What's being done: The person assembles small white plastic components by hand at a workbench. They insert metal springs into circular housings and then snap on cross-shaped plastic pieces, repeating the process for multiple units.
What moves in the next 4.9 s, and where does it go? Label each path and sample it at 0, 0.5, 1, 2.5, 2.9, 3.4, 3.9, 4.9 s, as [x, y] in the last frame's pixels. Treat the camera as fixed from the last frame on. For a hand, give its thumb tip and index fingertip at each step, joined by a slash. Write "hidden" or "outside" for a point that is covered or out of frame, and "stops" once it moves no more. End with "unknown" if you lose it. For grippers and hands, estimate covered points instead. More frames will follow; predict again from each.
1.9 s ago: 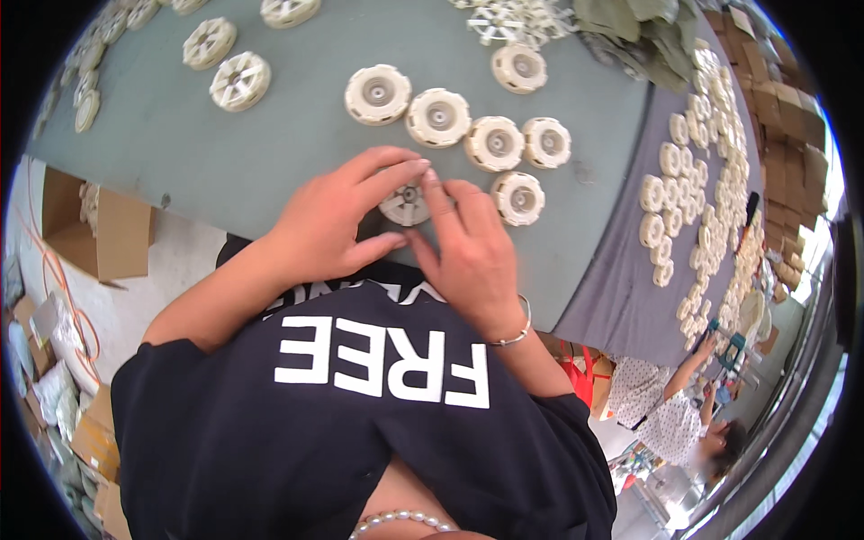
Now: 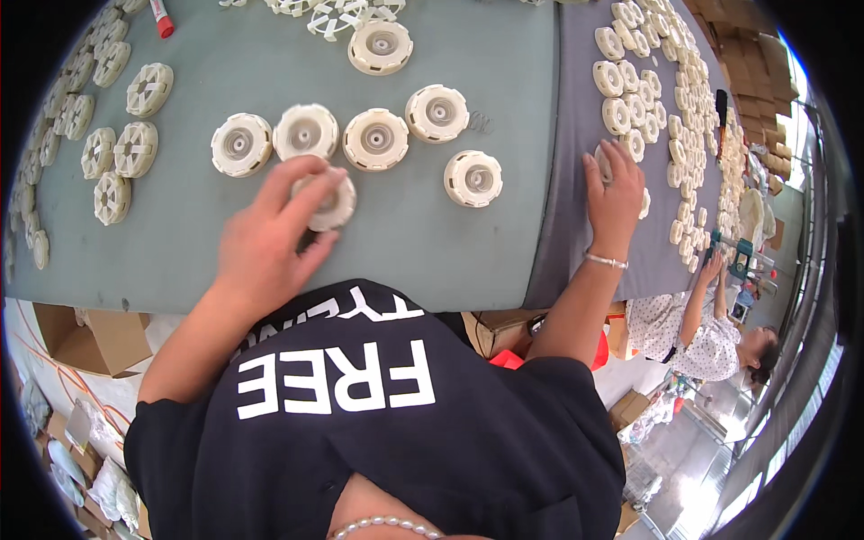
round white plastic housing: [325, 198] [300, 187] stops
round white plastic housing: [474, 178] [403, 265] [394, 243] [344, 237] [353, 245] [362, 253] [358, 229] [358, 229]
round white plastic housing: [606, 162] [443, 171] stops
round white plastic housing: hidden hidden hidden [614, 114] [540, 116] [443, 56] stops
round white plastic housing: hidden hidden hidden [611, 79] [561, 84] [498, 52] stops
round white plastic housing: hidden hidden hidden [639, 112] [605, 98] [530, 108] stops
round white plastic housing: hidden hidden hidden hidden [574, 124] [489, 115] stops
left hand: [332, 240]/[346, 182] [402, 299]/[429, 229] [389, 280]/[404, 209] [330, 275]/[341, 214] [343, 279]/[360, 223] [351, 288]/[373, 237] [343, 231]/[345, 191] [195, 29]/[217, 13]
right hand: [589, 159]/[602, 146] [504, 164]/[506, 146] [425, 252]/[428, 241] [562, 119]/[603, 95] [530, 137]/[552, 97] [528, 56]/[536, 41] outside outside

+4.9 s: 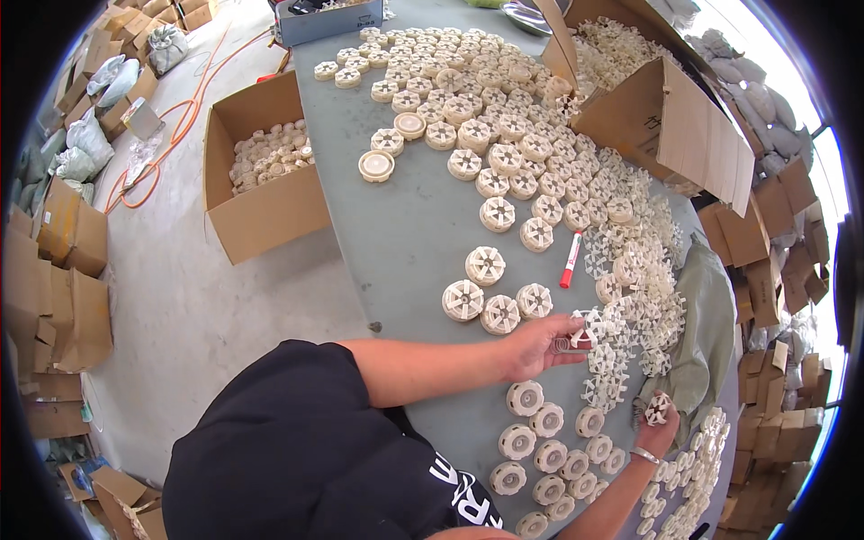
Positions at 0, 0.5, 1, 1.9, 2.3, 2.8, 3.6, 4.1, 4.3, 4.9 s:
white spoked plastic piece: [657, 408] [589, 383] [617, 473] [642, 494] [633, 491] [652, 491] [626, 444] [610, 438] [611, 435] [627, 475]
white spoked plastic piece: [583, 332] [582, 348] [550, 334] [520, 308] [517, 306] [522, 310] [550, 396] [548, 394] [547, 396] [530, 398]
metal coil spring: hidden hidden [607, 460] [634, 481] [624, 481] [616, 465] [598, 428] [578, 415] [576, 417] [618, 465]
metal coil spring: hidden hidden hidden hidden hidden hidden [597, 424] [571, 410] [568, 413] [558, 400]
left hand: [578, 319]/[587, 325] [575, 336]/[590, 340] [551, 325]/[560, 321] [525, 308]/[536, 291] [523, 305]/[533, 289] [531, 308]/[539, 295] [564, 420]/[586, 398] [558, 425]/[576, 403] [558, 427]/[578, 404] [562, 391]/[556, 395]
right hand: [668, 404]/[659, 394] [561, 375]/[576, 360] [598, 459]/[611, 448] [630, 484]/[642, 478] [622, 482]/[631, 480] [644, 483]/[648, 476] [600, 436]/[606, 427] [578, 429]/[592, 417] [576, 428]/[590, 417] [613, 469]/[624, 463]

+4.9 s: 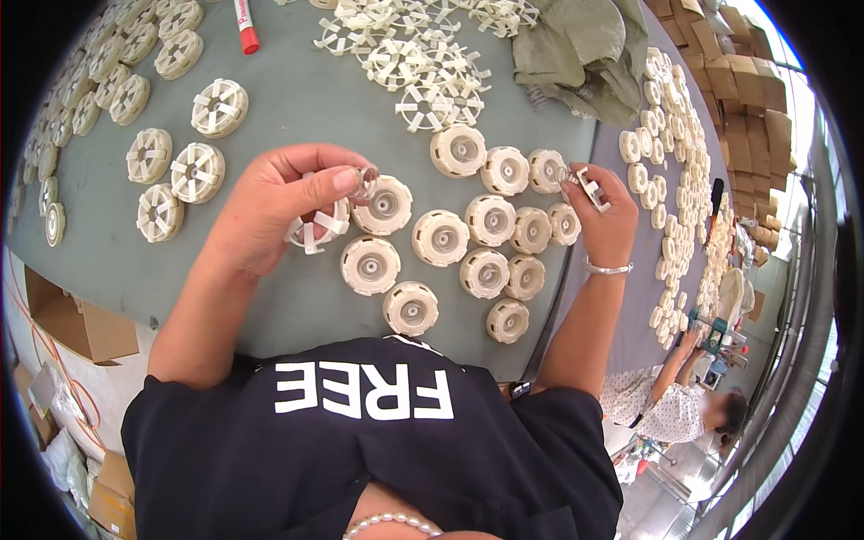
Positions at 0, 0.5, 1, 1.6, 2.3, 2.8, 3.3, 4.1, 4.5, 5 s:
white spoked plastic piece: [591, 189] [634, 205] [602, 230] [602, 230] [602, 230] [602, 230] [596, 258] [586, 294] [593, 297] [416, 332]
white spoked plastic piece: [317, 223] [300, 200] [263, 154] [272, 162] [334, 228] [277, 217] hidden hidden [360, 328] hidden
metal coil spring: [568, 177] hidden hidden [567, 177] [485, 187] hidden hidden hidden hidden hidden
metal coil spring: [365, 182] [332, 150] [285, 105] [295, 114] hidden hidden hidden hidden hidden hidden
left hand: [347, 174]/[362, 174] [299, 140]/[337, 144] [270, 101]/[282, 92] [279, 123]/[291, 96] [377, 236]/[385, 182] [306, 220]/[316, 187] [313, 212]/[306, 201] [402, 332]/[412, 270] [385, 342]/[401, 283] [395, 353]/[399, 285]
right hand: [566, 186]/[575, 169] [606, 183]/[609, 175] [607, 218]/[621, 209] [556, 186]/[570, 164] [474, 200]/[492, 165] [595, 202]/[607, 182] [600, 234]/[606, 222] [572, 298]/[595, 273] [571, 311]/[604, 283] [425, 353]/[419, 308]

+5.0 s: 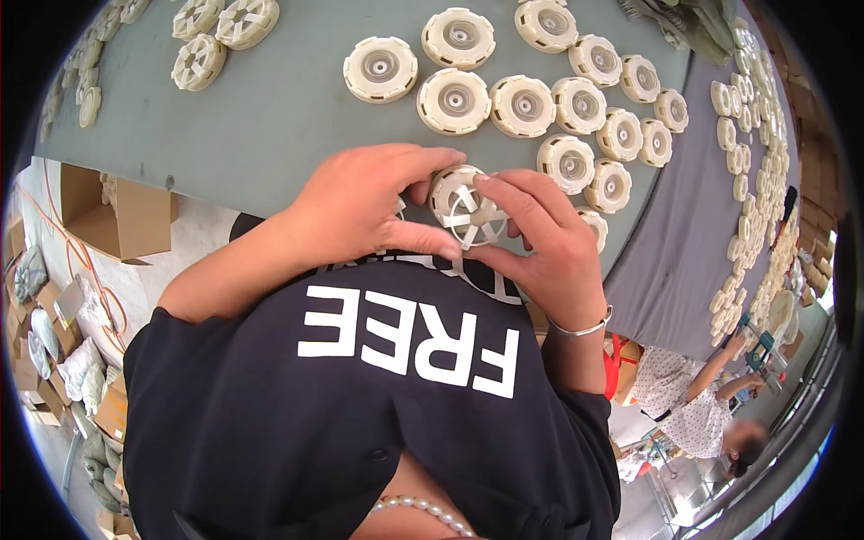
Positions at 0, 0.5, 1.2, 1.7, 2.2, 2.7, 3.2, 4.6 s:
round white plastic housing: [379, 69] [379, 69] [382, 86] [375, 106] [371, 107] [374, 107] outside outside
round white plastic housing: [452, 101] [452, 101] [452, 101] [452, 101] [452, 101] [452, 101] [452, 101] [395, 132]
round white plastic housing: [458, 194] [443, 209] [204, 70] stops
white spoked plastic piece: [474, 215] [443, 208] [201, 68] stops
white spoked plastic piece: hidden hidden hidden [346, 138] [359, 150] [375, 165] [395, 184] [415, 137]
white spoked plastic piece: hidden hidden outside [603, 6] [377, 109] [376, 106] outside outside
left hand: [444, 239]/[462, 158] [417, 248]/[447, 174] [381, 129]/[374, 56] [371, 153]/[369, 67] [374, 135]/[356, 77] [364, 132]/[355, 73] [361, 99]/[370, 40] [394, 157]/[393, 95]
right hand: [480, 249]/[484, 181] [485, 246]/[483, 178] outside [599, 21]/outside [418, 129]/[361, 86] [409, 121]/[354, 78] [392, 210]/[373, 137] [426, 175]/[422, 104]

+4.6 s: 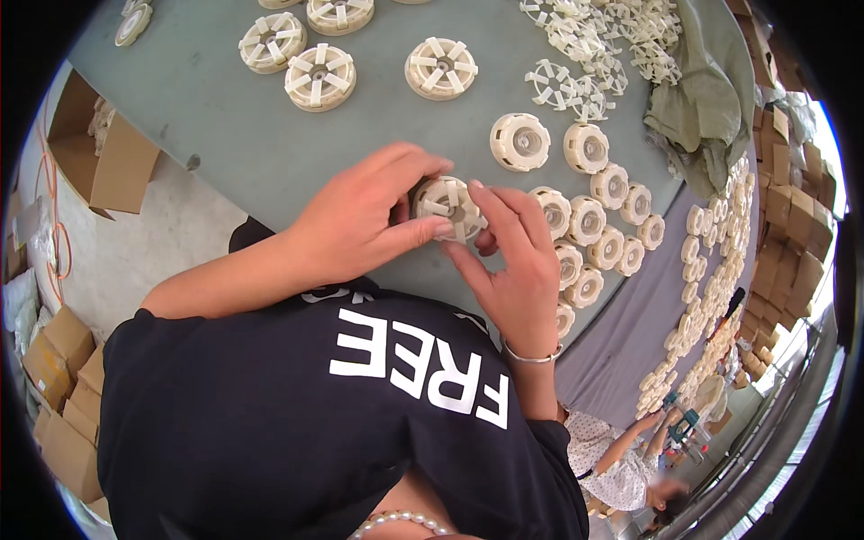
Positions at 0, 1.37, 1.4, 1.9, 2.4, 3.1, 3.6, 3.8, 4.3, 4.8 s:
round white plastic housing: [520, 142] [520, 142] [540, 150] [438, 181] [434, 177] [401, 95] [397, 77] stops
round white plastic housing: [549, 212] [549, 212] [549, 212] [549, 212] [549, 212] [549, 212] [518, 220] [471, 216] [462, 208] [439, 119]
round white plastic housing: [443, 205] [366, 23] stops
white spoked plastic piece: [452, 212] [366, 20] stops
white spoked plastic piece: [549, 84] [561, 83] [559, 84] [511, 158] [461, 188] [400, 92] [396, 74] stops
white spoked plastic piece: hidden hidden hidden [581, 101] [581, 101] [582, 104] [612, 179] [530, 232] [472, 214] [441, 117]
left hand: [435, 228]/[450, 170] [504, 191]/[526, 126] [517, 192]/[539, 130] [430, 221]/[465, 154] [428, 209]/[450, 144] [413, 148]/[439, 83] [498, 242]/[541, 193] [446, 246]/[501, 183] [444, 233]/[479, 161] [421, 161]/[460, 98]
right hand: [451, 248]/[474, 190] [557, 105]/[574, 77] [555, 100]/[573, 73] [512, 193]/[525, 130] [464, 227]/[477, 161] [568, 124]/[592, 94] [594, 208]/[624, 168] [517, 261]/[546, 209] [473, 247]/[483, 192] [595, 130]/[614, 108]

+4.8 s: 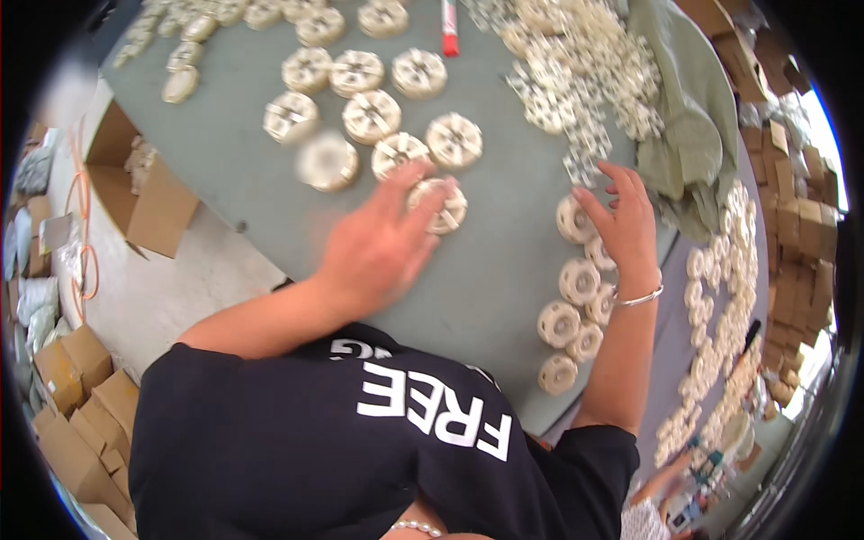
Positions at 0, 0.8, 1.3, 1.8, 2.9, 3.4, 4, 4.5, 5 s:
round white plastic housing: [371, 116] [371, 116] [371, 116] [371, 116] [360, 104] [339, 97] stops
round white plastic housing: [576, 219] [539, 248] [465, 280] [461, 277] [415, 128] [403, 109] stops
round white plastic housing: [599, 251] [599, 251] [599, 251] [599, 251] [599, 251] [599, 251] [477, 251] [460, 262] [413, 162]
white spoked plastic piece: [371, 113] [371, 113] [371, 113] [371, 113] [359, 103] [339, 92] [339, 92] [339, 92] hidden
white spoked plastic piece: [585, 165] [488, 330] [489, 324] [477, 290] [416, 125] [403, 106] stops
white spoked plastic piece: hidden hidden hidden hidden [609, 142] [573, 212] [489, 256] [461, 262] [413, 159]
white spoked plastic piece: hidden hidden hidden hidden hidden [542, 110] [542, 110] [542, 110] [561, 178]
left hand: [429, 238]/[456, 183] [522, 268]/[556, 225] [452, 308]/[483, 258] [450, 289]/[471, 247] [430, 181]/[430, 100] [451, 257]/[494, 210] [470, 282]/[488, 216] [449, 289]/[486, 229] [453, 227]/[479, 185]
right hand: [582, 192]/[599, 169] [493, 344]/[492, 312] [485, 348]/[504, 305] [480, 317]/[494, 269] [600, 152]/[620, 131] [561, 235]/[585, 205] [500, 286]/[501, 237] [517, 244]/[519, 204] [544, 206]/[564, 163]

